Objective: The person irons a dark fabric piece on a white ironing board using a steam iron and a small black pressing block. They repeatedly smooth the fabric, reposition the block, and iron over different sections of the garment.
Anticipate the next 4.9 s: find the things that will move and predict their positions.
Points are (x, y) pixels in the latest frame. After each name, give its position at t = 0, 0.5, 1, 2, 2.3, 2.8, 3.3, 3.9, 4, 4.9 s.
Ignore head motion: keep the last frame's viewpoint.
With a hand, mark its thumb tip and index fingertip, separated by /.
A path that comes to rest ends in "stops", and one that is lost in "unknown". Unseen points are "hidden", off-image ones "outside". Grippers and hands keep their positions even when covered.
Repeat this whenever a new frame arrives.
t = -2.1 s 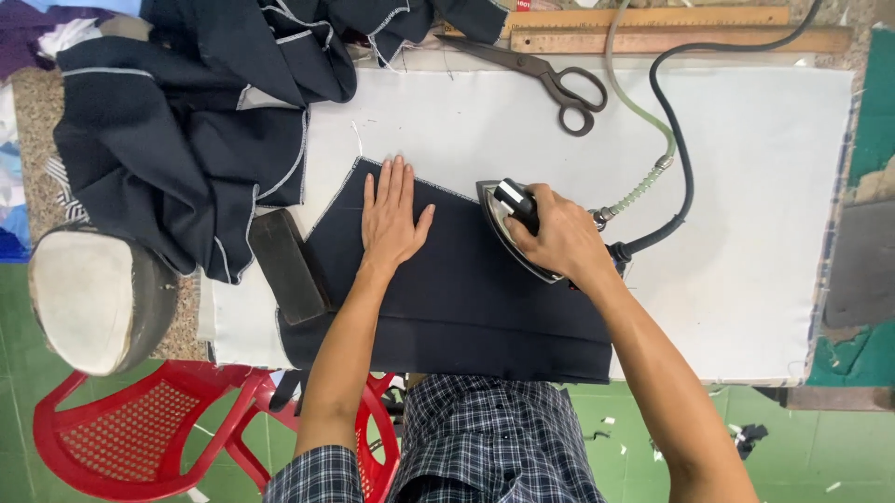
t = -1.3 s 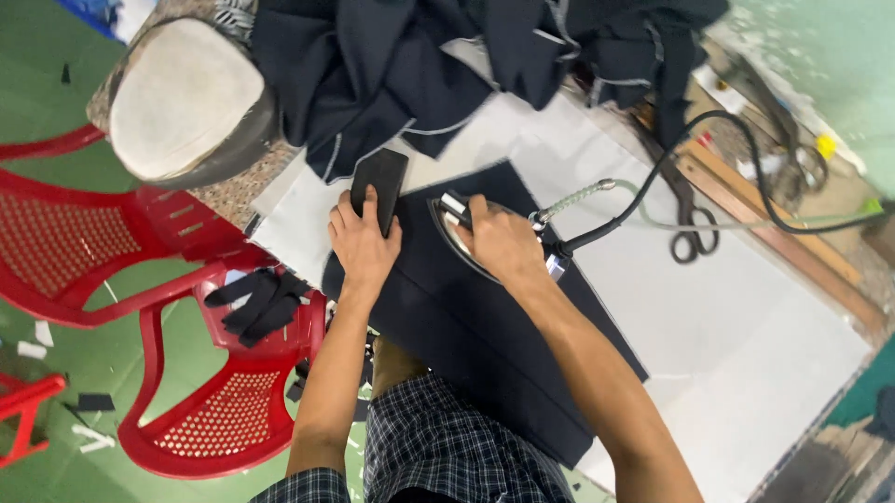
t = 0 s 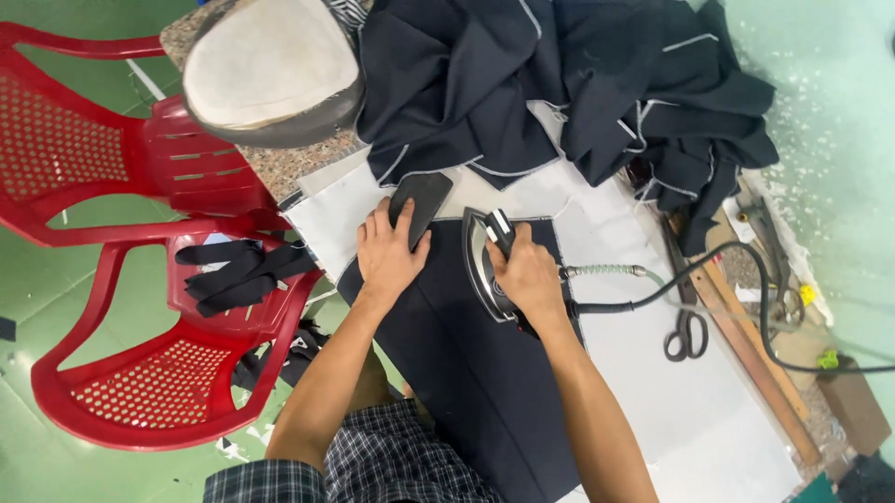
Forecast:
steam iron: (508, 268) (505, 244) (502, 209) (599, 373) (626, 422) (628, 433) (623, 433) (567, 314) (569, 291) (574, 269)
left hand: (428, 231)/(409, 200) (430, 230)/(413, 198) (428, 226)/(410, 195) (550, 283)/(563, 246) (552, 285)/(563, 245) (551, 285)/(562, 246) (539, 284)/(543, 243) (504, 269)/(495, 226) (505, 268)/(496, 224) (500, 262)/(495, 224)
right hand: (491, 246)/(515, 241) (488, 226)/(513, 220) (487, 191)/(512, 184) (600, 345)/(615, 355) (626, 397)/(640, 404) (627, 404)/(642, 412) (630, 405)/(641, 399) (556, 283)/(576, 280) (559, 260)/(579, 264) (563, 236)/(588, 245)

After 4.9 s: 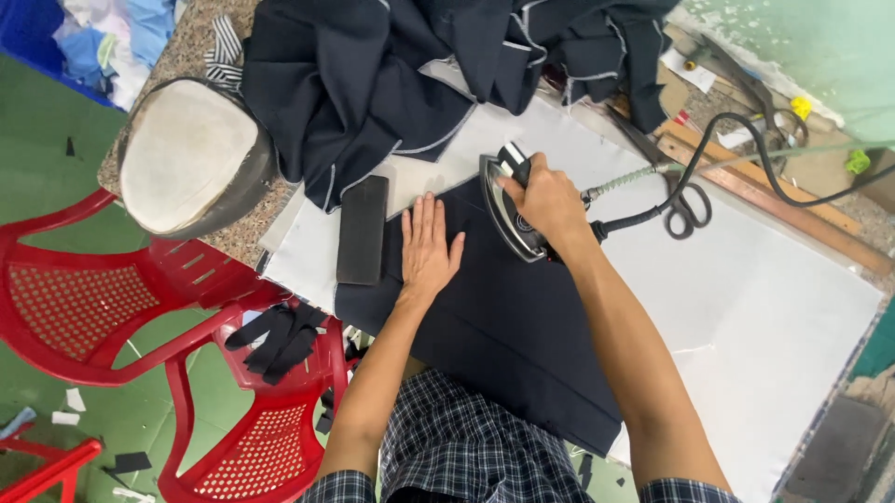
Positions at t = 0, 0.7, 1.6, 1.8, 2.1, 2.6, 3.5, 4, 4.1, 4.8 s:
steam iron: (526, 207) (685, 362) (699, 365) (700, 367) (701, 369) (708, 373) (574, 274) (639, 367) (645, 368) (657, 368)
small black pressing block: (362, 231) (362, 231) (362, 231) (362, 231) (362, 231) (363, 227) (470, 234) (542, 288) (544, 289) (519, 225)
large dark tailor's scissors: (663, 168) (663, 168) (686, 156) (694, 155) (715, 159) stops
left hand: (463, 232)/(440, 200) (469, 236)/(452, 204) (687, 149)/(694, 145) (702, 148)/(702, 147) (691, 185)/(718, 166) (432, 241)/(409, 219) (473, 267)/(482, 227) (525, 308)/(561, 286) (527, 306)/(566, 288) (512, 253)/(544, 226)
right hand: (499, 183)/(530, 178) (667, 357)/(683, 344) (680, 368)/(689, 353) (678, 369)/(689, 357) (681, 367)/(691, 356) (685, 360)/(696, 351) (561, 239)/(582, 246) (652, 335)/(666, 350) (655, 337)/(669, 352) (666, 339)/(684, 351)

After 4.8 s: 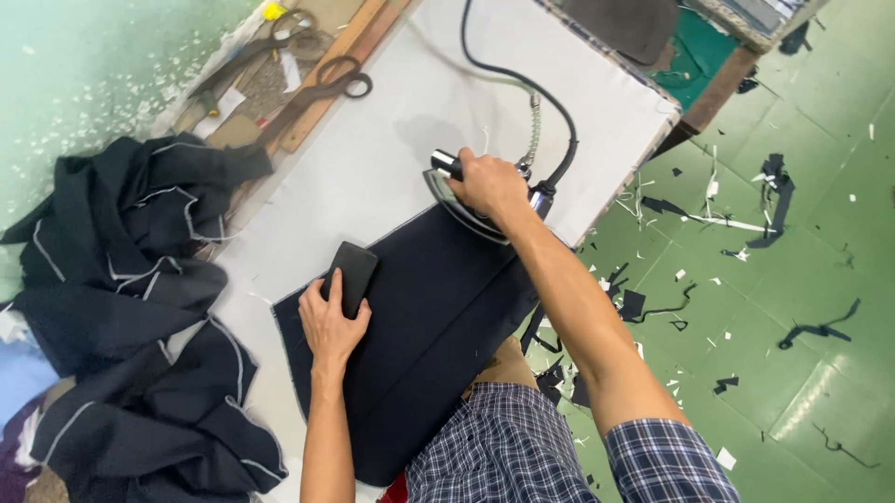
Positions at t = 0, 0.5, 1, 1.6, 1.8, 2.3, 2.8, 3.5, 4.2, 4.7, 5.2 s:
steam iron: (480, 198) (476, 193) (476, 192) (479, 189) (482, 185) (490, 167) (420, 227) (299, 299) (290, 292) (371, 251) (452, 182)
small black pressing block: (345, 282) (339, 286) (342, 287) (344, 280) (347, 272) (338, 335) (310, 400) (286, 424) (291, 426) (308, 410) (336, 398)
left hand: (363, 301)/(338, 271) (360, 293)/(335, 274) (358, 293)/(335, 276) (363, 291)/(338, 271) (374, 290)/(340, 263) (362, 333)/(328, 330) (336, 374)/(303, 390) (322, 385)/(295, 408) (323, 385)/(297, 407) (333, 382)/(304, 402) (347, 377)/(318, 400)
right hand: (450, 188)/(468, 170) (447, 183)/(464, 166) (446, 183)/(465, 166) (440, 175)/(457, 157) (445, 170)/(464, 160) (463, 183)/(469, 163) (395, 251)/(394, 227) (264, 322)/(270, 293) (253, 315)/(254, 285) (338, 268)/(340, 243) (423, 198)/(426, 174)

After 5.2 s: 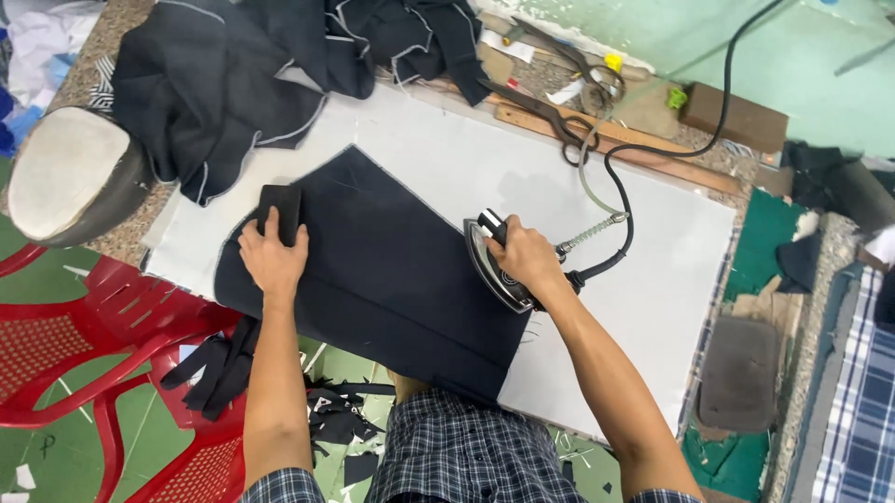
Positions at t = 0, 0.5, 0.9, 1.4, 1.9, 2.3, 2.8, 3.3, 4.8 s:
steam iron: (510, 263) (528, 277) (527, 279) (529, 278) (528, 277) (515, 282) (358, 224) (260, 175) (302, 173)
small black pressing block: (278, 224) (278, 225) (278, 226) (278, 225) (277, 226) (277, 223) (258, 225) (221, 224) (215, 228)
left hand: (301, 228)/(272, 209) (301, 228)/(271, 210) (301, 228)/(272, 212) (301, 228)/(272, 211) (301, 227)/(271, 210) (300, 228)/(271, 211) (281, 239)/(255, 215) (246, 234)/(215, 214) (239, 235)/(210, 216)
right hand: (486, 242)/(509, 237) (503, 259)/(526, 254) (502, 259)/(526, 254) (501, 258)/(526, 254) (500, 258)/(525, 253) (480, 274)/(503, 259) (322, 212)/(345, 199) (218, 165)/(249, 155) (267, 139)/(299, 147)

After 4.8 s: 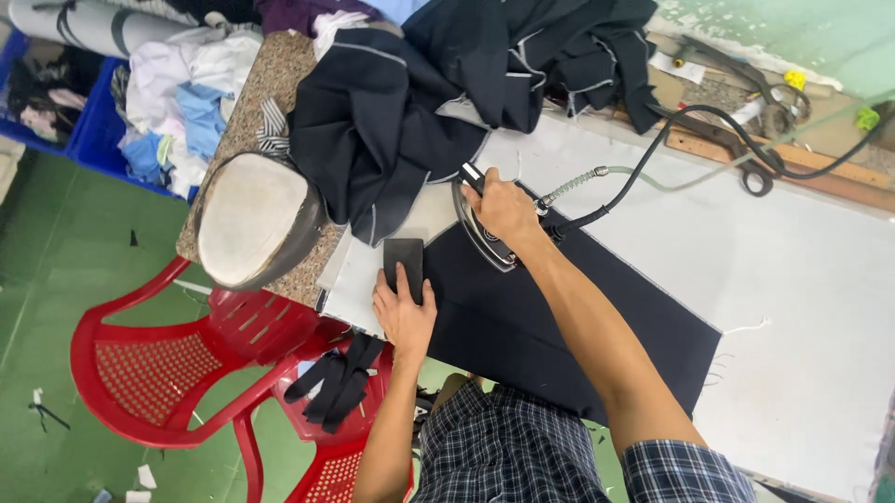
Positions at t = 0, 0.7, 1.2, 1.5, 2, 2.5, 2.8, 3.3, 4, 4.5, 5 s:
steam iron: (495, 221) (643, 272) (694, 301) (759, 336) (780, 347) (771, 346) (776, 348) (775, 349) (775, 347) (770, 346) (776, 353)
small black pressing block: (403, 275) (411, 273) (572, 295) (621, 293) (607, 299) (535, 286) stops
left hand: (424, 281)/(399, 264) (432, 282)/(405, 266) (569, 316)/(586, 289) (628, 318)/(636, 287) (612, 318)/(618, 289) (556, 291)/(535, 270) stops
right hand: (465, 189)/(489, 193) (628, 234)/(647, 247) (682, 270)/(701, 274) (743, 305)/(765, 307) (762, 318)/(779, 317) (757, 320)/(768, 309) (761, 324)/(768, 312) (760, 325)/(767, 314) (760, 324)/(766, 314) (758, 323)/(766, 313) (767, 325)/(770, 317)

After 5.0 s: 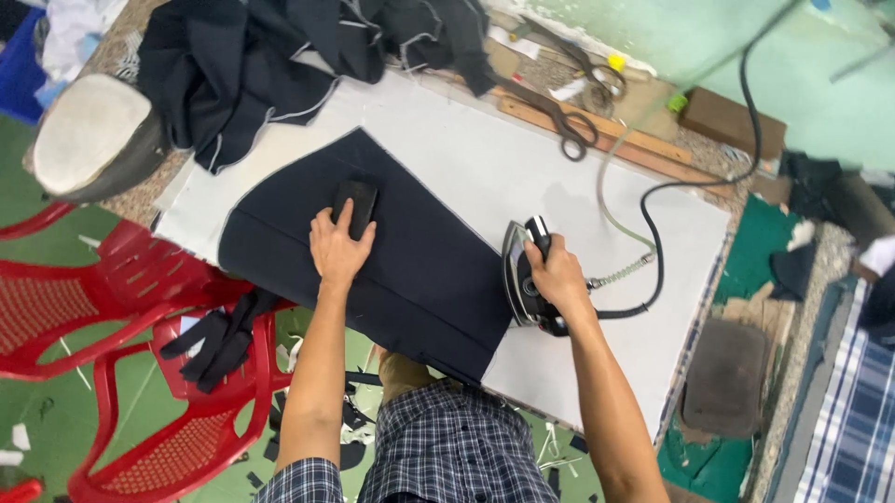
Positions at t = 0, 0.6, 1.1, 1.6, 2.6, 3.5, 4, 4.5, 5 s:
steam iron: (540, 277) (408, 218) (336, 146) (287, 191) (230, 177) (263, 181) (412, 209) (536, 262) (536, 259)
small black pressing block: (351, 217) (258, 210) (255, 206) (273, 266) (278, 268) (276, 270) (284, 266) (385, 195) (427, 164)
left hand: (373, 223)/(350, 201) (282, 213)/(252, 195) (285, 213)/(251, 194) (296, 275)/(270, 254) (297, 276)/(274, 258) (297, 279)/(272, 258) (307, 276)/(281, 256) (390, 217)/(391, 186) (456, 174)/(463, 156)
right hand: (526, 245)/(543, 247) (376, 207)/(402, 193) (306, 137)/(333, 128) (260, 189)/(284, 170) (195, 176)/(220, 156) (225, 168)/(256, 159) (384, 183)/(414, 187) (524, 230)/(545, 248) (524, 234)/(552, 248)

